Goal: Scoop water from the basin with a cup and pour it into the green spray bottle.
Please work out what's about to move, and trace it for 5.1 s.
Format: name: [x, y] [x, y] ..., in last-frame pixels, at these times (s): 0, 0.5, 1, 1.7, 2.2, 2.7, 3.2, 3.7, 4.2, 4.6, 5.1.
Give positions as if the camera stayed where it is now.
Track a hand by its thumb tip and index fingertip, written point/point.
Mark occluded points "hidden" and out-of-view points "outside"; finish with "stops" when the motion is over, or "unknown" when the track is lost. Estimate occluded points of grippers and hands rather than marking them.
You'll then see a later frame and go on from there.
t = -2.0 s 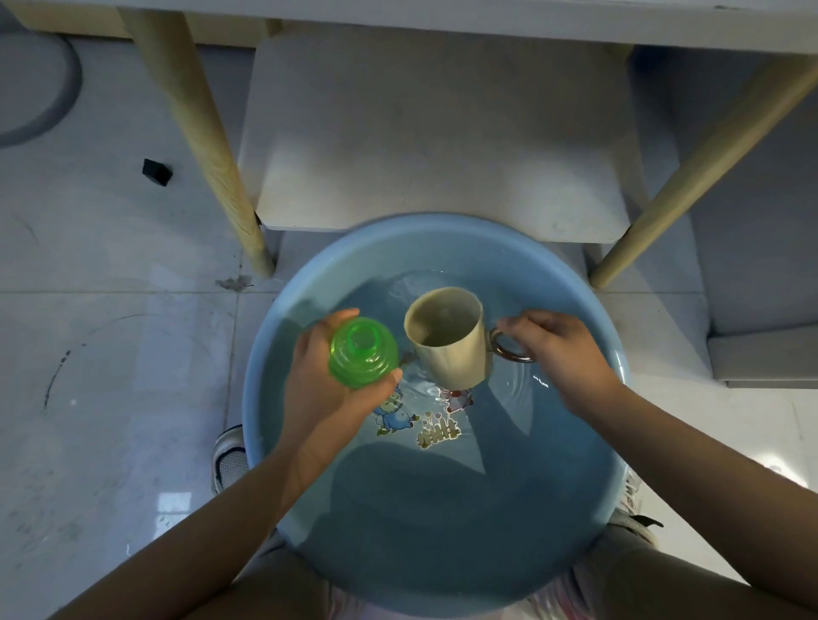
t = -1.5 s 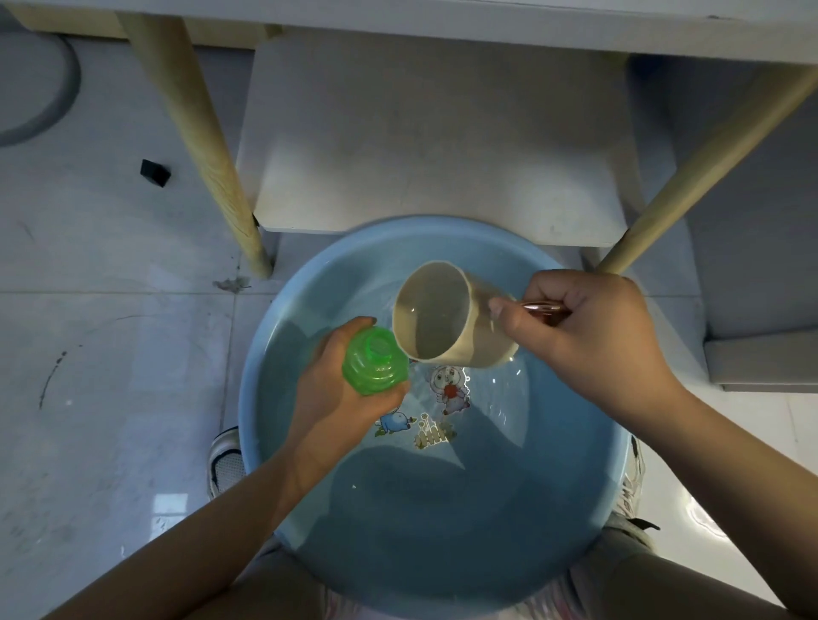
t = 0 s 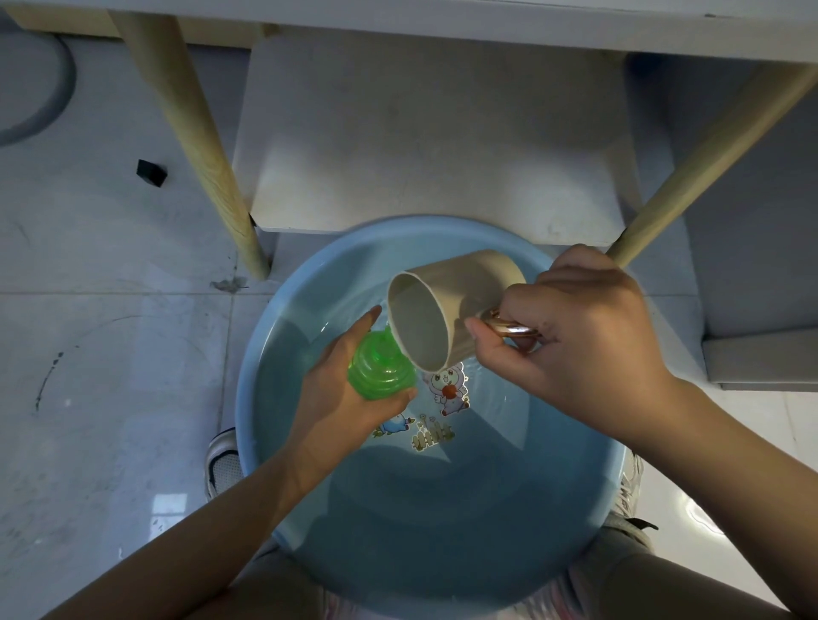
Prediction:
green ribbed spray bottle: [381, 366] [381, 367] [380, 368] [382, 367] [382, 367] [373, 361] [362, 353] [365, 357] [374, 362] stops
beige cup with copper ring handle: [454, 308] [453, 308] [447, 303] [435, 294] [432, 288] [477, 284] [447, 356] [460, 334] [447, 308] [446, 301] [444, 296]
left hand: [411, 391]/[378, 308] [409, 392]/[384, 320] [411, 390]/[386, 321] [412, 388]/[387, 329] [414, 391]/[389, 343] [406, 386]/[376, 318] [399, 374]/[359, 308] [400, 377]/[364, 316] [407, 381]/[382, 321] [410, 385]/[392, 333] [410, 384]/[391, 331]
right hand: [478, 304]/[525, 338] [476, 304]/[520, 337] [471, 303]/[508, 330] [456, 310]/[498, 335] [455, 309]/[502, 343] [502, 275]/[526, 307] [468, 395]/[468, 392] [498, 322]/[533, 354] [495, 307]/[526, 341] [478, 308]/[513, 336] [473, 309]/[508, 336]

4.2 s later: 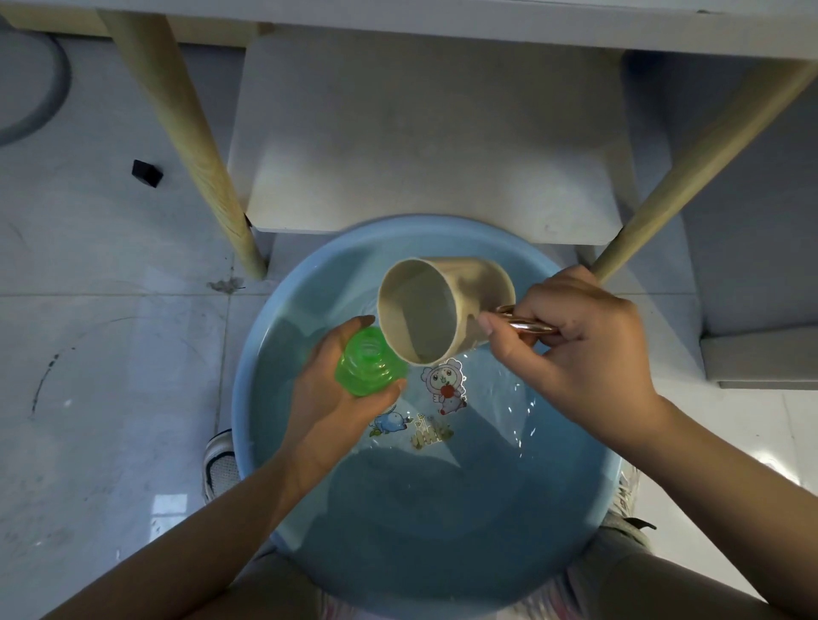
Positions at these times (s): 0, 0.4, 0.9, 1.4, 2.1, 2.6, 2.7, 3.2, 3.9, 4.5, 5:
green ribbed spray bottle: [371, 363] [374, 365] [374, 366] [374, 366] [361, 359] [350, 363] [350, 357] [235, 583] hidden hidden hidden
beige cup with copper ring handle: [444, 308] [442, 301] [440, 297] [439, 302] [480, 330] [459, 337] [450, 357] [513, 377] hidden outside hidden
left hand: [404, 381]/[378, 321] [407, 385]/[388, 333] [407, 384]/[387, 332] [408, 385]/[387, 332] [394, 380]/[362, 320] [387, 384]/[353, 320] [386, 383]/[356, 317] unknown
right hand: [491, 307]/[523, 341] [474, 308]/[509, 336] [469, 309]/[504, 336] [475, 299]/[510, 333] [509, 368]/[498, 379] [476, 361]/[480, 377] [465, 350]/[493, 374] [635, 326]/[692, 382] unknown

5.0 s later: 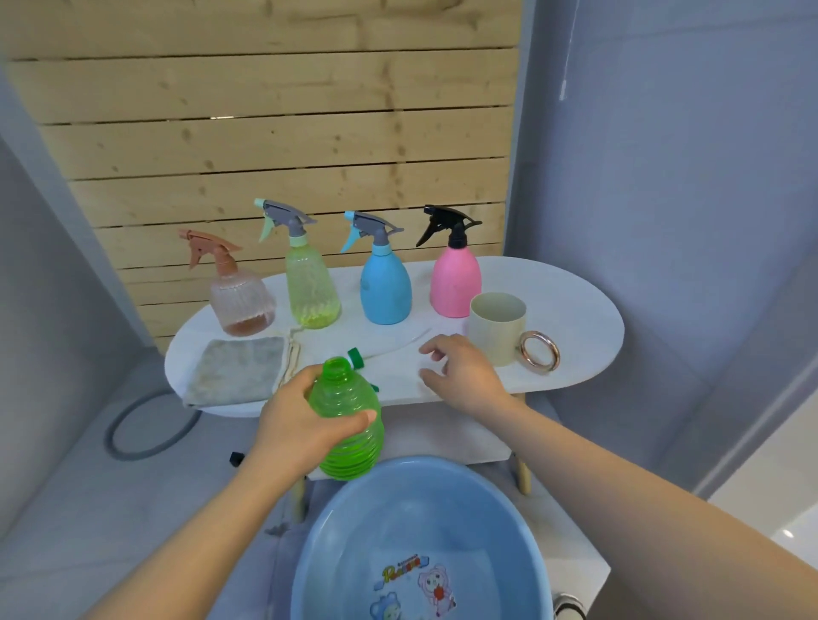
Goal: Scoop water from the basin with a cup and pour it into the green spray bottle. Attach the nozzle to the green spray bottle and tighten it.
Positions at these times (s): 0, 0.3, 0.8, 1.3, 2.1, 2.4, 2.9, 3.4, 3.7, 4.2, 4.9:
green ribbed spray bottle: [346, 421] [312, 436] [301, 444] [306, 451] [322, 442] [343, 448] [368, 451] [370, 436] [364, 412] [381, 401] [390, 414]
white and green spray nozzle: [350, 366] [350, 366] [343, 381] [345, 386] [356, 288] [379, 252] [365, 207] [351, 295] [345, 324] [377, 313] [387, 314]
left hand: [379, 418]/[350, 376] [344, 435]/[317, 395] [324, 440]/[306, 402] [330, 443]/[309, 406] [350, 436]/[329, 398] [372, 446]/[351, 404] [394, 447]/[372, 394] [399, 431]/[373, 385] [391, 403]/[371, 364] [408, 388]/[383, 355] [417, 404]/[396, 365]
right hand: [424, 365]/[426, 345] [371, 370]/[363, 332] [335, 396]/[330, 358] [359, 376]/[352, 379] [364, 304]/[365, 305] [383, 271]/[376, 273] [373, 244]/[351, 230] [354, 320]/[343, 309] [344, 354]/[332, 340] [352, 356]/[375, 332] [384, 360]/[370, 350]

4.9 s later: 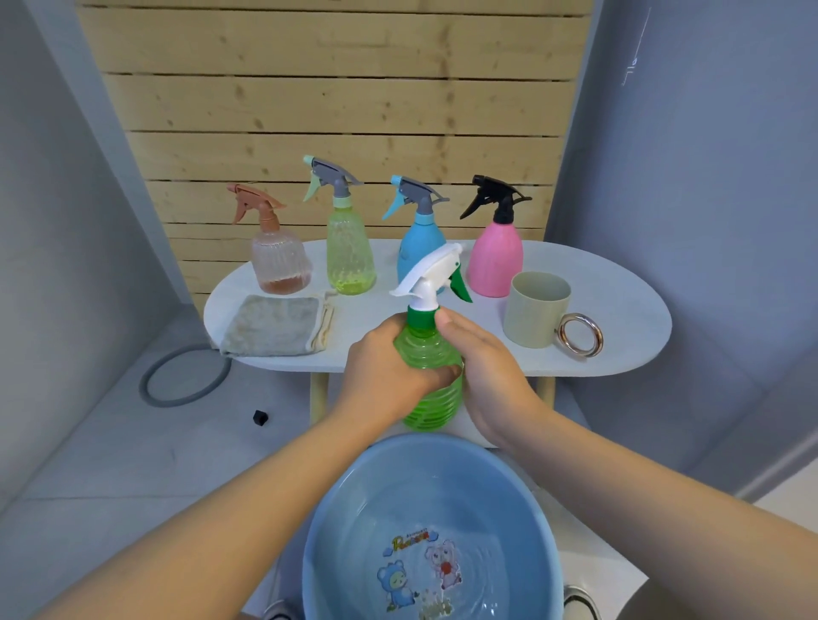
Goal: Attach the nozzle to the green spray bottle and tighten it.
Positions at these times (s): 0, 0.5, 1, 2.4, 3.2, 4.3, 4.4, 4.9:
green ribbed spray bottle: [428, 376] [429, 369] [429, 376] [437, 376] [436, 379] [430, 330] [429, 332] [437, 334]
white and green spray nozzle: [431, 279] [436, 270] [426, 279] [419, 290] [422, 294] [401, 230] [407, 231] [410, 224]
left hand: [457, 368]/[439, 327] [457, 359]/[438, 323] [453, 366]/[435, 327] [460, 366]/[452, 328] [458, 368]/[449, 335] [448, 260]/[423, 248] [441, 256]/[423, 244] [421, 253]/[442, 250]
right hand: [428, 320]/[413, 310] [412, 316]/[411, 294] [402, 329]/[422, 300] [409, 326]/[430, 301] [403, 329]/[432, 302] [393, 352]/[423, 287] [392, 350]/[423, 286] [404, 351]/[430, 288]

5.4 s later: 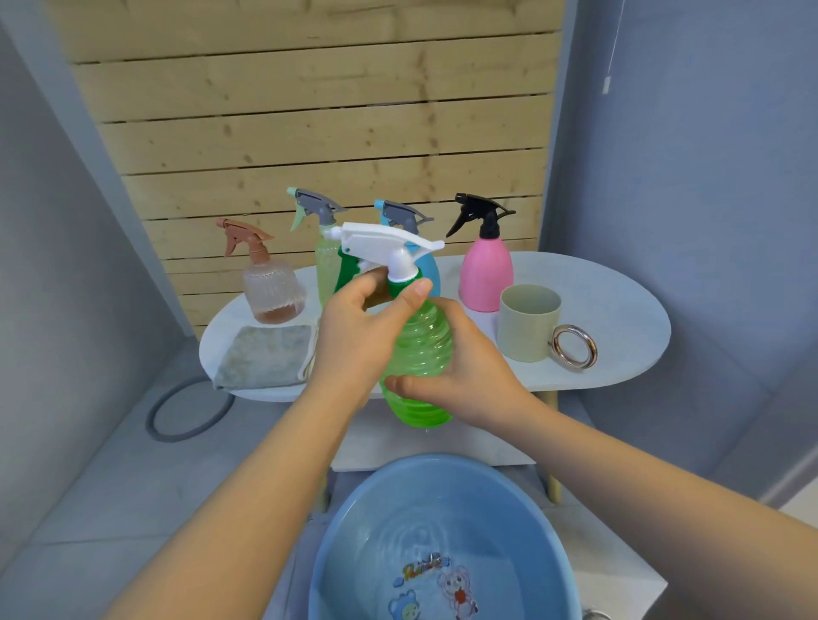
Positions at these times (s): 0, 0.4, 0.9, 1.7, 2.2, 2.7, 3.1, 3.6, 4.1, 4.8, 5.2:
green ribbed spray bottle: [418, 357] [415, 365] [416, 360] [409, 367] [413, 366] [414, 357] [413, 362] [407, 368] [407, 375] [415, 380] [428, 378]
white and green spray nozzle: [385, 249] [388, 254] [389, 255] [376, 259] [388, 260] [386, 258] [394, 255] [395, 264] [412, 261] [412, 280] [403, 275]
left hand: [427, 279]/[418, 271] [416, 285]/[424, 274] [425, 285]/[422, 270] [417, 297]/[413, 278] [415, 284]/[427, 278] [429, 278]/[407, 271] [416, 274]/[370, 253] [415, 259]/[421, 258] [403, 276]/[418, 228] [395, 252]/[438, 236] [412, 273]/[429, 237]
right hand: [382, 384]/[410, 309] [389, 386]/[411, 317] [389, 381]/[409, 316] [383, 391]/[399, 315] [376, 384]/[404, 323] [373, 374]/[409, 318] [376, 374]/[414, 315] [376, 387]/[408, 316] [378, 387]/[395, 317] [394, 389]/[400, 325] [407, 389]/[412, 323]

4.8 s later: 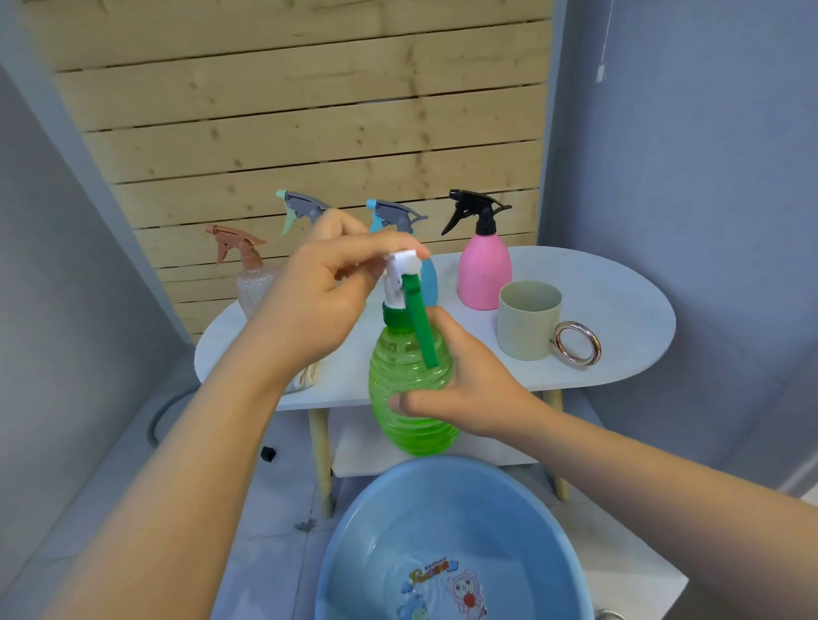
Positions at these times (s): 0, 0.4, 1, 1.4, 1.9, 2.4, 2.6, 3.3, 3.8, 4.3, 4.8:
green ribbed spray bottle: [412, 386] [425, 384] [424, 371] [429, 387] [443, 394] [449, 389] [444, 395] [451, 397] [445, 402] [458, 389] [437, 408]
white and green spray nozzle: [404, 283] [394, 279] [405, 260] [431, 263] [417, 297] [411, 291] [416, 288] [437, 275] [424, 312] [405, 304] [408, 297]
left hand: [385, 254]/[429, 235] [403, 275]/[419, 237] [460, 276]/[442, 248] [407, 275]/[445, 234] [438, 238]/[437, 277] [391, 283]/[432, 264] [373, 283]/[443, 275] [410, 303]/[450, 232] [460, 254]/[442, 286] [390, 296]/[424, 268] [477, 265]/[450, 275]
right hand: [390, 397]/[395, 329] [403, 396]/[407, 327] [396, 371]/[407, 306] [401, 386]/[411, 332] [412, 391]/[416, 333] [419, 391]/[423, 329] [416, 392]/[421, 331] [420, 392]/[425, 332] [416, 402]/[421, 342] [428, 392]/[432, 330] [409, 403]/[412, 351]

